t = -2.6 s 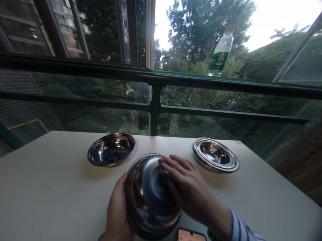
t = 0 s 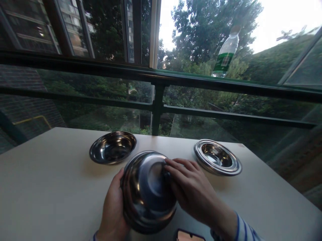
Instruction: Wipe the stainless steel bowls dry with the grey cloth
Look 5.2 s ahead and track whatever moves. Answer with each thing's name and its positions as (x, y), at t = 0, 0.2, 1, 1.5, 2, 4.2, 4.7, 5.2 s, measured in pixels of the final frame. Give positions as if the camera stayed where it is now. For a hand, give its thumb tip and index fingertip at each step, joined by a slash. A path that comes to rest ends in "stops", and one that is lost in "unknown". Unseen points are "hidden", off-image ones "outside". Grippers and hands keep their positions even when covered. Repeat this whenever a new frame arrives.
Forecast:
stainless steel bowl: (149, 191) (153, 196) (158, 199) (157, 199) (157, 197) hidden (156, 194) (140, 184)
grey cloth: (167, 173) (161, 176) (172, 169) (174, 163) (168, 164) (165, 173) (172, 157) (159, 176)
left hand: (135, 170)/(141, 165) (137, 172)/(145, 166) (142, 173)/(149, 168) (140, 172)/(148, 168) (141, 172)/(149, 166) unknown
right hand: (169, 182)/(159, 170) (165, 185)/(156, 170) (163, 188)/(153, 171) (161, 188)/(152, 169) (165, 193)/(155, 172) (162, 185)/(153, 166) (174, 164)/(164, 151) (162, 195)/(155, 169)

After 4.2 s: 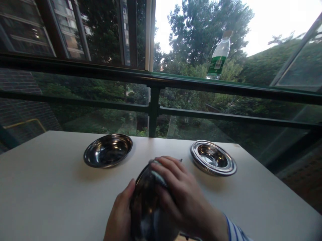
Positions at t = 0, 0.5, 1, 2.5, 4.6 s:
stainless steel bowl: hidden (152, 197) (135, 188) (151, 195) (150, 185)
grey cloth: (160, 175) (167, 159) (154, 178) (147, 183) (154, 192)
right hand: (157, 188)/(148, 168) (169, 166)/(159, 153) (157, 198)/(150, 172) (148, 200)/(140, 172) (129, 222)/(119, 206)

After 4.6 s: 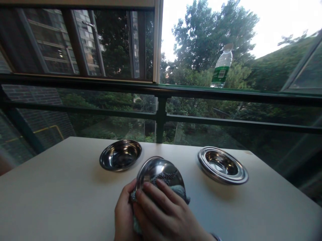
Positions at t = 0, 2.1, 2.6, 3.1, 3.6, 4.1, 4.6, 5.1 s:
stainless steel bowl: (160, 189) (161, 199) (143, 188) (156, 189) (154, 196) (157, 197) (163, 192) (147, 190)
grey cloth: (164, 195) (179, 161) (172, 173) (169, 198) (156, 191) (168, 178) (154, 198) (166, 173)
left hand: (143, 182)/(144, 182) (135, 183)/(141, 172) (125, 173)/(128, 169) (137, 177)/(143, 174) (137, 178)/(145, 172) (139, 179)/(145, 172) (139, 183)/(142, 175) (127, 173)/(135, 167)
right hand: (143, 221)/(133, 206) (183, 163)/(171, 154) (173, 189)/(171, 163) (140, 231)/(129, 212) (153, 212)/(147, 181) (165, 194)/(161, 168) (147, 224)/(139, 195) (166, 185)/(162, 163)

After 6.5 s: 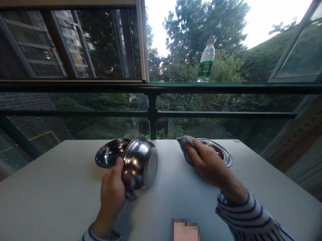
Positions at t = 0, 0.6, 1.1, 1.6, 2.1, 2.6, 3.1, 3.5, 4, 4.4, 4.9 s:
stainless steel bowl: (139, 167) (162, 172) (167, 178) (167, 181) stops
grey cloth: (186, 148) (193, 145) (196, 149) (190, 160) (176, 162) (176, 159) (180, 157) (184, 160) (188, 171) (184, 164) (186, 162)
left hand: (125, 160)/(130, 172) (173, 178)/(169, 192) (190, 190)/(181, 194) (187, 152)/(190, 151) (170, 145)/(173, 144) (174, 147)/(174, 141) (168, 144)/(170, 146) (167, 146)/(166, 142) (179, 154)/(177, 152) (175, 153)/(175, 150) (164, 146)/(168, 151)
right hand: (187, 146)/(180, 142) (194, 143)/(187, 137) (196, 145)/(187, 142) (186, 150)/(175, 143) (184, 159)/(179, 145) (184, 156)/(180, 155) (197, 147)/(194, 148) (205, 140)/(203, 141) (199, 148)/(190, 148) (192, 151)/(186, 143) (202, 145)/(197, 143)

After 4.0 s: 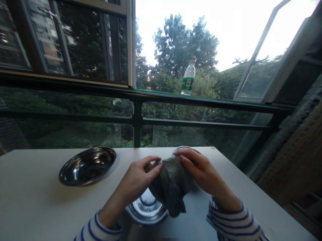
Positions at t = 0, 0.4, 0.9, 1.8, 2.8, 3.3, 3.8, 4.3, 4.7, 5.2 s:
grey cloth: (171, 182) (167, 175) (170, 173) (170, 159) (158, 167) (159, 171) (153, 170) (160, 172) stops
left hand: (163, 165)/(161, 162) (159, 164)/(159, 160) (149, 157)/(152, 162) (139, 152)/(138, 149) (157, 160)/(154, 150) (147, 152)/(151, 145) (146, 152)/(145, 147) (161, 156)/(156, 149) (158, 156)/(159, 151) (150, 153)/(150, 146)
right hand: (182, 158)/(174, 158) (176, 161)/(171, 153) (185, 154)/(180, 153) (197, 146)/(192, 145) (175, 159)/(168, 151) (174, 155)/(172, 150) (169, 158)/(173, 142) (168, 160)/(167, 147) (164, 162)/(161, 154) (164, 167)/(157, 158)

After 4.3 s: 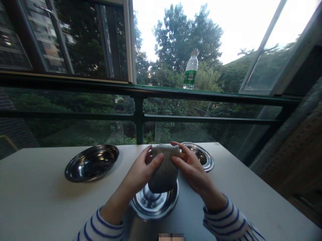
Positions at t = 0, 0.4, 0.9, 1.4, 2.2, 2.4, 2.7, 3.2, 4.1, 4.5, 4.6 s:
stainless steel bowl: (153, 191) (153, 191) (153, 191) (153, 191) (153, 190) (149, 189) (144, 186) (145, 183) stops
grey cloth: (163, 168) (164, 169) (163, 170) (175, 166) (180, 179) (180, 180) (175, 175) (162, 176) (155, 187) (137, 201) (152, 194)
left hand: (163, 152)/(158, 146) (160, 153)/(161, 147) (152, 149)/(152, 142) (127, 160)/(128, 158) (137, 184)/(138, 173) (131, 182)/(132, 169) (124, 181)/(127, 167) (129, 179)/(133, 166) (127, 180)/(131, 166) stops
right hand: (171, 156)/(169, 144) (167, 159)/(163, 150) (166, 164)/(159, 155) (178, 159)/(174, 156) (183, 171)/(179, 163) (183, 173)/(180, 163) (180, 182)/(176, 166) (167, 189)/(159, 181) (162, 202)/(156, 198) (146, 223)/(134, 211) (159, 209)/(152, 203)

